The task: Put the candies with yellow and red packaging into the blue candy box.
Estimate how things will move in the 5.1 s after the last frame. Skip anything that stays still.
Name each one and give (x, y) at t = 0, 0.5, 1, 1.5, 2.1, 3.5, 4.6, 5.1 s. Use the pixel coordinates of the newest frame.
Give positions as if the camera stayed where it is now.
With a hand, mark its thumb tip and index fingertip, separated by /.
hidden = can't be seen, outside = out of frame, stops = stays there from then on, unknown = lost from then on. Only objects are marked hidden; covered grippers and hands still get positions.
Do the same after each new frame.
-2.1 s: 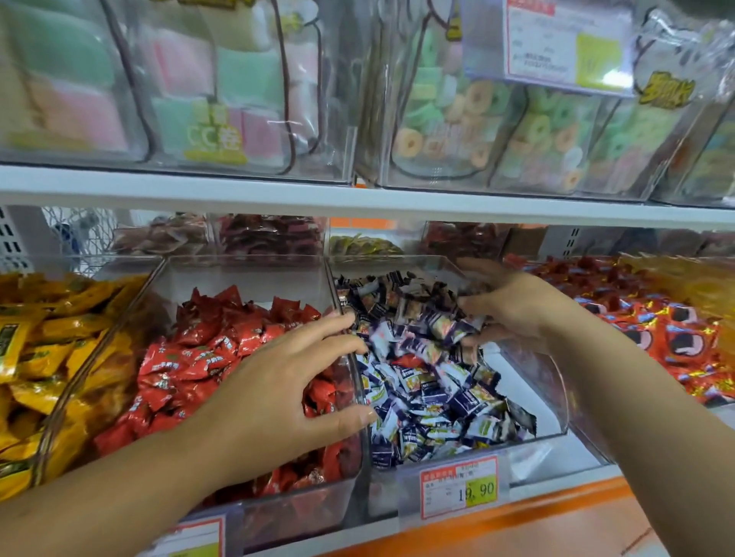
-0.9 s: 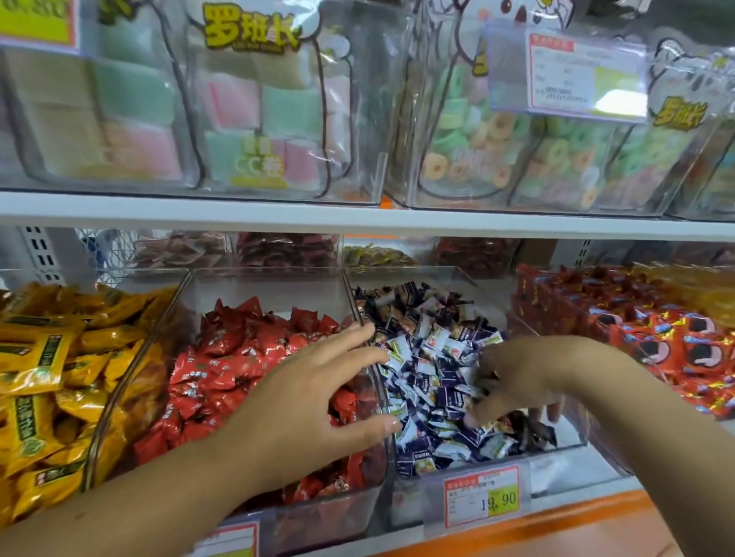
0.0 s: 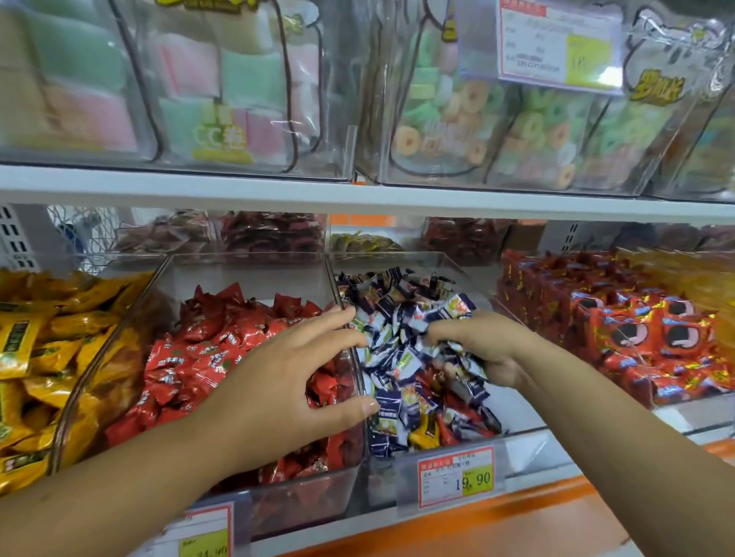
yellow wrapped candy: (426, 434) (426, 434) (416, 332) (414, 338) (459, 366) (372, 296) hidden hidden
left hand: (380, 413)/(385, 333) (377, 415)/(385, 335) (379, 413)/(386, 337) (378, 412)/(382, 333) (382, 416)/(387, 340) (365, 289)/(372, 270) (57, 307)/(82, 283) (225, 285)/(230, 271)
right hand: (414, 348)/(433, 342) (412, 298)/(413, 261) (431, 461)/(419, 355) (410, 364)/(408, 345) (456, 351)/(456, 349) (362, 315)/(367, 289) (311, 314)/(288, 305) (395, 306)/(381, 306)

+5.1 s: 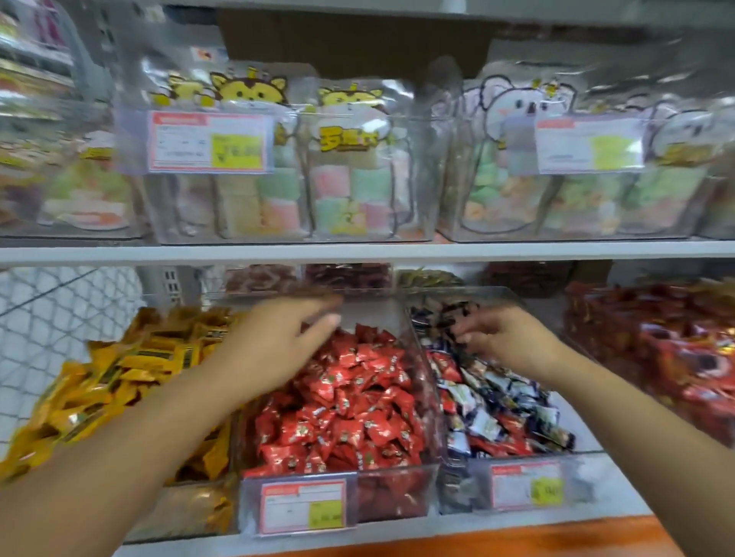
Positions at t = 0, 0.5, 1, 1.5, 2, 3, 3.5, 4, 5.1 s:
red wrapped candy: (444, 366) (453, 353) (446, 327) hidden hidden hidden hidden hidden hidden
bunch of red wrapped candies: (505, 444) (505, 444) (505, 444) (505, 444) (534, 415) (481, 427) (428, 299) hidden hidden
left hand: (338, 317)/(338, 306) (445, 392)/(447, 343) (450, 395)/(447, 340) (450, 396)/(446, 338) (448, 396)/(447, 341) stops
right hand: (466, 335)/(453, 335) (444, 357)/(421, 335) (452, 318)/(454, 323) (456, 423)/(441, 403) (530, 413)/(506, 412) (472, 453)/(473, 438) (402, 300)/(408, 294) (478, 440)/(447, 375) (490, 473)/(493, 390)

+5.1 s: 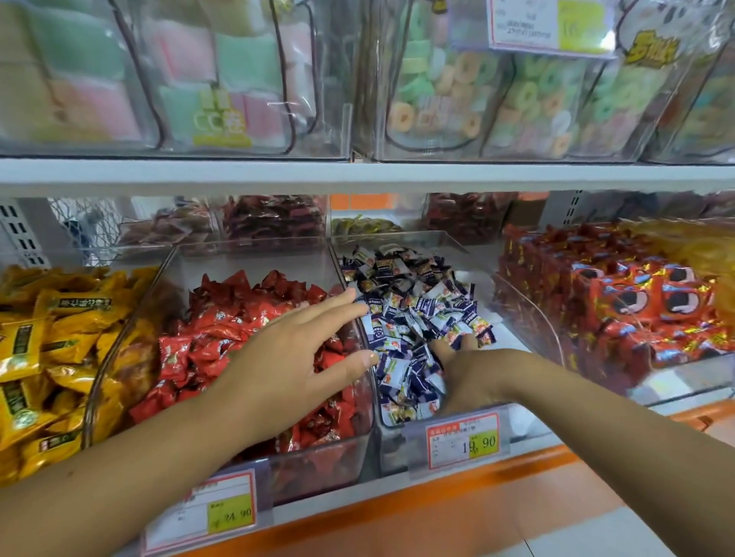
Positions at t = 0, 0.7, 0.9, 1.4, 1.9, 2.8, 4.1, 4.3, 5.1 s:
red wrapped candy: hidden hidden hidden hidden hidden (397, 330) (395, 360) (395, 349) hidden
handful of blue wrapped candies: (442, 333) (418, 298) (408, 293) hidden hidden hidden hidden hidden hidden
right hand: (423, 428)/(429, 341) (397, 262)/(401, 279) (403, 234)/(402, 237) (428, 406)/(433, 345) (442, 399)/(442, 371) (442, 283)/(430, 281) (390, 372)/(370, 358) (383, 369)/(381, 358) (389, 270)/(373, 259)

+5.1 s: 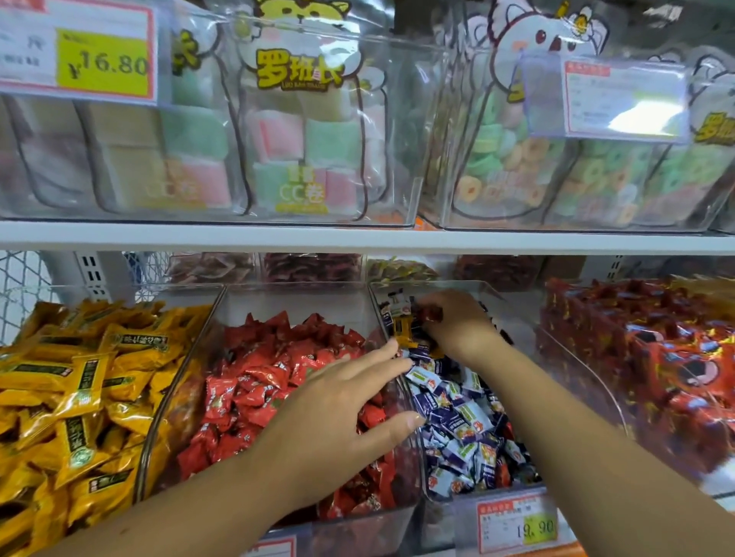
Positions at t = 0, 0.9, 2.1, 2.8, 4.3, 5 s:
left hand: (427, 420)/(429, 347) (426, 430)/(432, 355) (425, 429)/(431, 355) (423, 419)/(425, 341) (124, 398)/(147, 372) (395, 402)/(408, 328)
right hand: (429, 320)/(413, 307) (501, 435)/(493, 420) (504, 390)/(486, 381) (464, 347)/(477, 350) (292, 366)/(278, 320) (500, 401)/(477, 378)

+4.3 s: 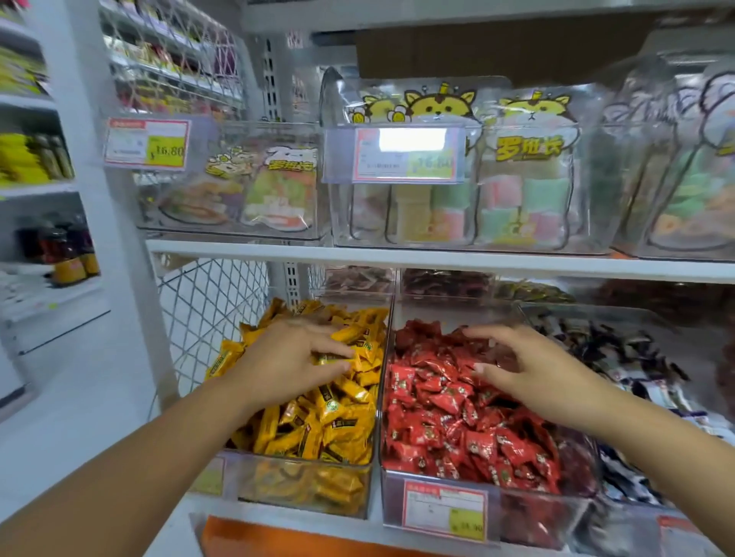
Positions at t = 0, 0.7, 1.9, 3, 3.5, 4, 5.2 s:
red wrapped candy: hidden hidden hidden (584, 359) (598, 359) (591, 332) hidden
left hand: (356, 368)/(362, 354) (589, 396)/(588, 341) (613, 423)/(605, 370) (614, 424)/(604, 369) (611, 419)/(601, 367) (551, 345)/(554, 325) (605, 412)/(601, 395)
right hand: (470, 364)/(455, 326) (680, 428)/(649, 403) (659, 500)/(624, 434) (656, 379)/(640, 381) (564, 361)/(555, 353) (601, 341)/(598, 333) (632, 436)/(603, 401)

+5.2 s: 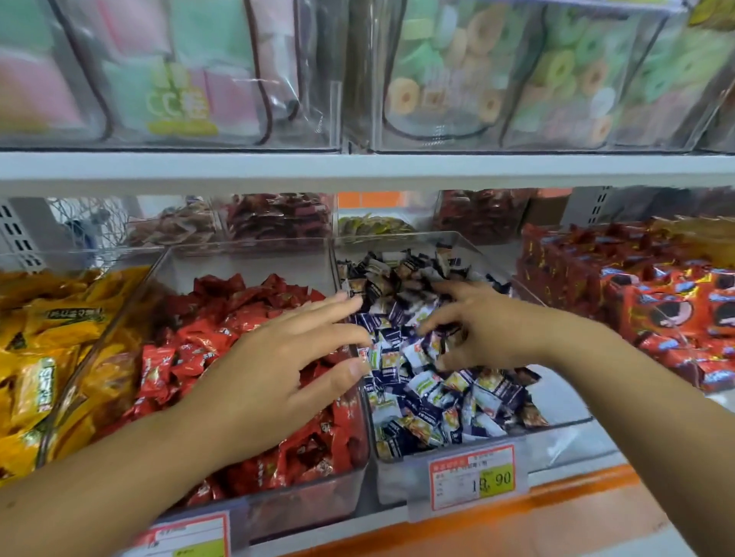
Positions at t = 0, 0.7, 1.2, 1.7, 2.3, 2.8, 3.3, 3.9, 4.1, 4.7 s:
red wrapped candy: hidden hidden hidden hidden hidden hidden (384, 349) (378, 351) (382, 328) hidden
left hand: (370, 366)/(384, 338) (367, 366)/(384, 346) (369, 373)/(382, 340) (372, 382)/(390, 334) stops
right hand: (430, 368)/(409, 335) (417, 338)/(408, 332) (357, 371)/(341, 310) (369, 277)/(365, 289) (402, 331)/(388, 314) (383, 362)/(380, 343) (422, 290)/(416, 280) (382, 362)/(380, 348) (384, 336)/(386, 330) (348, 307)/(343, 293)

